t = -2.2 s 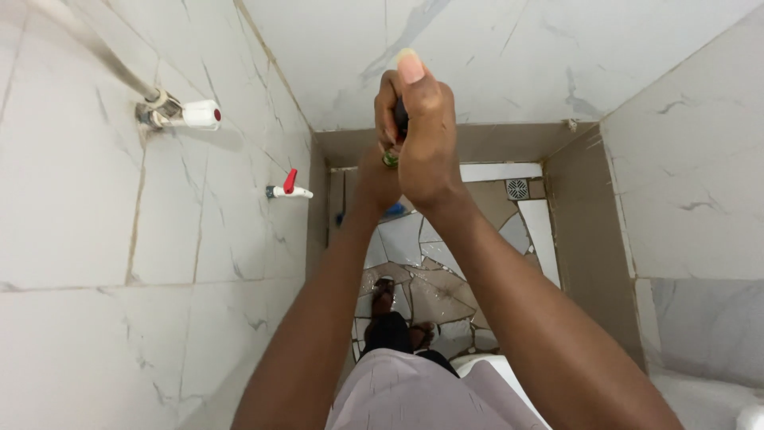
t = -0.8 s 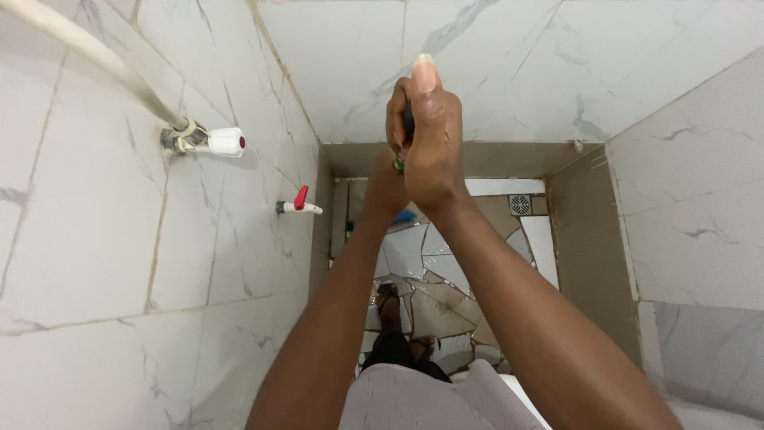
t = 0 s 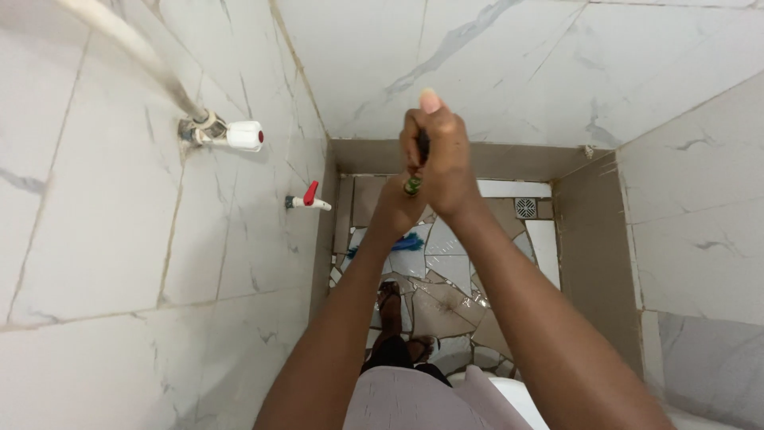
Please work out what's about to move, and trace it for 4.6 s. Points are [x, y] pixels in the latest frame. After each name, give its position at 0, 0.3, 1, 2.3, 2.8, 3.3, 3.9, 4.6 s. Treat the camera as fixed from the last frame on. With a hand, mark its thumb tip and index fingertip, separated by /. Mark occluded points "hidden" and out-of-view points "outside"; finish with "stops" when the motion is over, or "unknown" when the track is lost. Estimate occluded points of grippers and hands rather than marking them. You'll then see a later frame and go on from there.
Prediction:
long green-handled broom with blue head: [412, 188] [414, 185] [415, 188] [410, 197] [410, 195] [414, 191] [418, 190] [429, 184]
red tap lever: [310, 192] [310, 192] [310, 192] [363, 198] hidden hidden hidden [342, 189]
left hand: [430, 185]/[424, 188] [440, 184]/[431, 189] [439, 180]/[433, 181] [370, 207]/[362, 206] [362, 200]/[353, 201] [367, 196]/[351, 195] [363, 195]/[354, 196] [429, 202]/[425, 167]
right hand: [439, 103]/[422, 156] [447, 97]/[427, 152] [420, 103]/[416, 153] [442, 112]/[432, 168] [455, 117]/[437, 167] [466, 113]/[450, 173] [470, 113]/[452, 165] [488, 100]/[461, 160]

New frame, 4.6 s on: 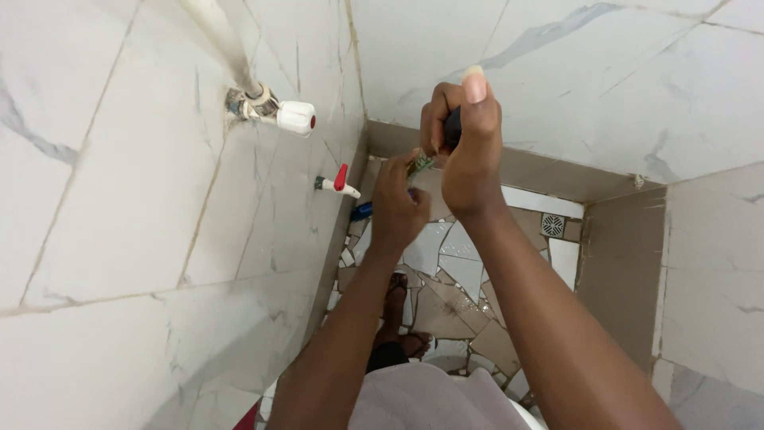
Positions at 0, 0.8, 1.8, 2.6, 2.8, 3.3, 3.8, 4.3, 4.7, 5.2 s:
long green-handled broom with blue head: [419, 165] [432, 167] [430, 190] [423, 165] [421, 176] [441, 180] [444, 180] [455, 207] [458, 178] [468, 212]
left hand: [416, 188]/[413, 153] [445, 172]/[437, 172] [442, 194]/[426, 207] [436, 169]/[426, 162] [429, 174]/[418, 186] [446, 177]/[438, 186] [459, 181]/[448, 177] [464, 214]/[448, 225] [469, 178]/[460, 179] [482, 209]/[471, 213]
right hand: [480, 84]/[450, 143] [501, 95]/[469, 149] [492, 87]/[466, 149] [472, 110]/[452, 160] [483, 95]/[455, 150] [528, 85]/[492, 151] [489, 132]/[469, 178] [507, 103]/[490, 168] [529, 123]/[500, 166] [526, 145]/[494, 198]

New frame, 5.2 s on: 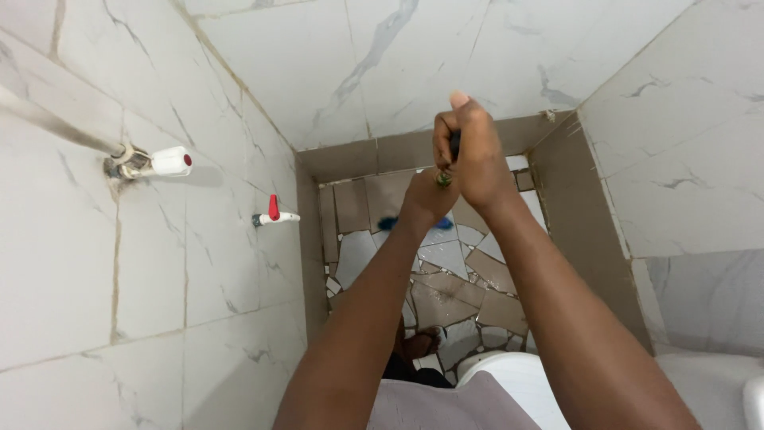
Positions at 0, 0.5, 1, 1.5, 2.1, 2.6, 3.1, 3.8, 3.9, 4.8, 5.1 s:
long green-handled broom with blue head: [443, 179] [459, 196] [455, 202] [469, 228] [515, 206] [501, 219] [514, 246] [521, 222] [516, 229] [558, 238] [559, 219]
left hand: [461, 175]/[452, 182] [471, 190]/[462, 211] [473, 201]/[468, 191] [478, 230]/[467, 242] [524, 204]/[513, 206] [504, 219]/[502, 214] [515, 254]/[500, 267] [529, 232]/[520, 218] [525, 231]/[518, 223] [549, 236]/[538, 244] [555, 214]/[549, 205]
right hand: [467, 98]/[455, 156] [505, 90]/[484, 159] [492, 171]/[479, 206] [510, 144]/[499, 197] [629, 135]/[580, 192] [549, 176]/[540, 213] [564, 167]/[560, 211] [588, 218]/[553, 230] [573, 212]/[547, 238] [672, 162]/[626, 213] [635, 186]/[613, 223]

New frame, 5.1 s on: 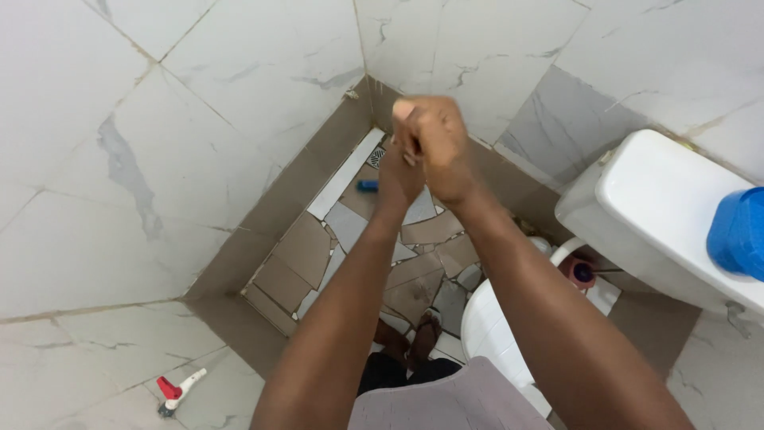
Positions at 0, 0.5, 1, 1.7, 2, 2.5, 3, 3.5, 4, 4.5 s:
long green-handled broom with blue head: [409, 160] [412, 179] [457, 200] [475, 178] [474, 184] [497, 178] [523, 161] [515, 186] [546, 189] [539, 184]
left hand: [424, 149]/[417, 141] [431, 180]/[421, 180] [472, 197]/[454, 213] [483, 189]/[473, 187] [482, 196]/[478, 194] [498, 204]/[483, 207] [528, 182]/[519, 184] [515, 209]/[501, 217] [545, 212]/[530, 216] [536, 199]/[530, 195]
right hand: [410, 109]/[422, 150] [400, 122]/[420, 161] [479, 117]/[486, 162] [536, 131]/[500, 166] [542, 116]/[505, 162] [606, 97]/[547, 139] [613, 113]/[556, 148] [618, 116]/[567, 150] [685, 116]/[616, 151] [630, 142]/[574, 173]

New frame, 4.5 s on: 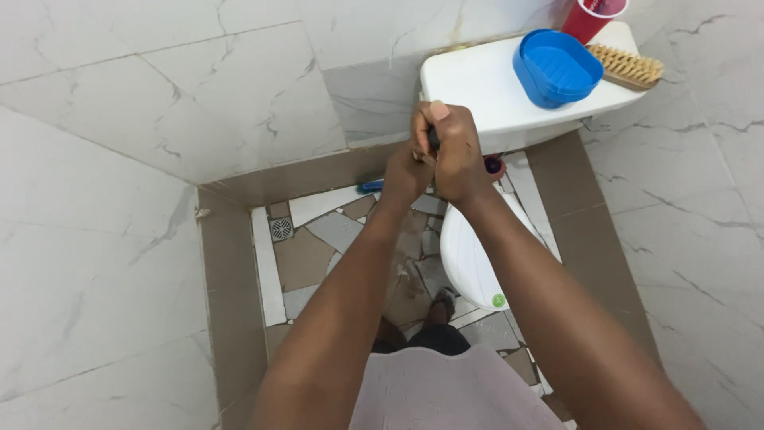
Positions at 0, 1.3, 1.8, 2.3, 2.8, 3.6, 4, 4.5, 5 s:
long green-handled broom with blue head: [420, 156] [421, 164] [402, 190] [403, 195] [384, 182] [412, 208] [413, 210] [390, 196] [396, 214]
left hand: [435, 151]/[428, 148] [438, 161]/[436, 163] [423, 184]/[416, 199] [419, 192]/[414, 201] [390, 167]/[378, 167] [418, 194]/[416, 199] [415, 182]/[410, 188] [387, 174]/[382, 175] [401, 193]/[399, 202]
right hand: [442, 106]/[429, 152] [465, 106]/[444, 150] [408, 106]/[405, 158] [405, 107]/[406, 164] [401, 146]/[406, 181] [395, 164]/[419, 194] [407, 150]/[411, 191] [394, 175]/[415, 195] [381, 207]/[397, 205]

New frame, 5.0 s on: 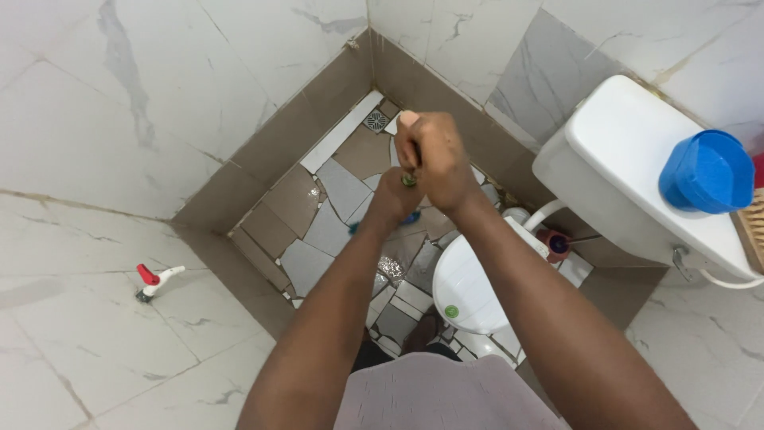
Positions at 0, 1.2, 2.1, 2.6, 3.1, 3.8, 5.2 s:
long green-handled broom with blue head: [408, 179] [385, 162] [385, 183] [337, 153] [338, 175] [305, 166] [219, 191]
left hand: [427, 182]/[419, 189] [403, 155]/[395, 153] [412, 185]/[404, 206] [363, 145]/[356, 141] [363, 167]/[362, 172] [338, 145]/[344, 162] [267, 165]/[278, 183]
right hand: [406, 132]/[417, 153] [388, 123]/[396, 158] [357, 82]/[373, 134] [318, 117]/[335, 145] [300, 117]/[321, 149] [224, 66]/[262, 136] [38, 103]/[136, 163]

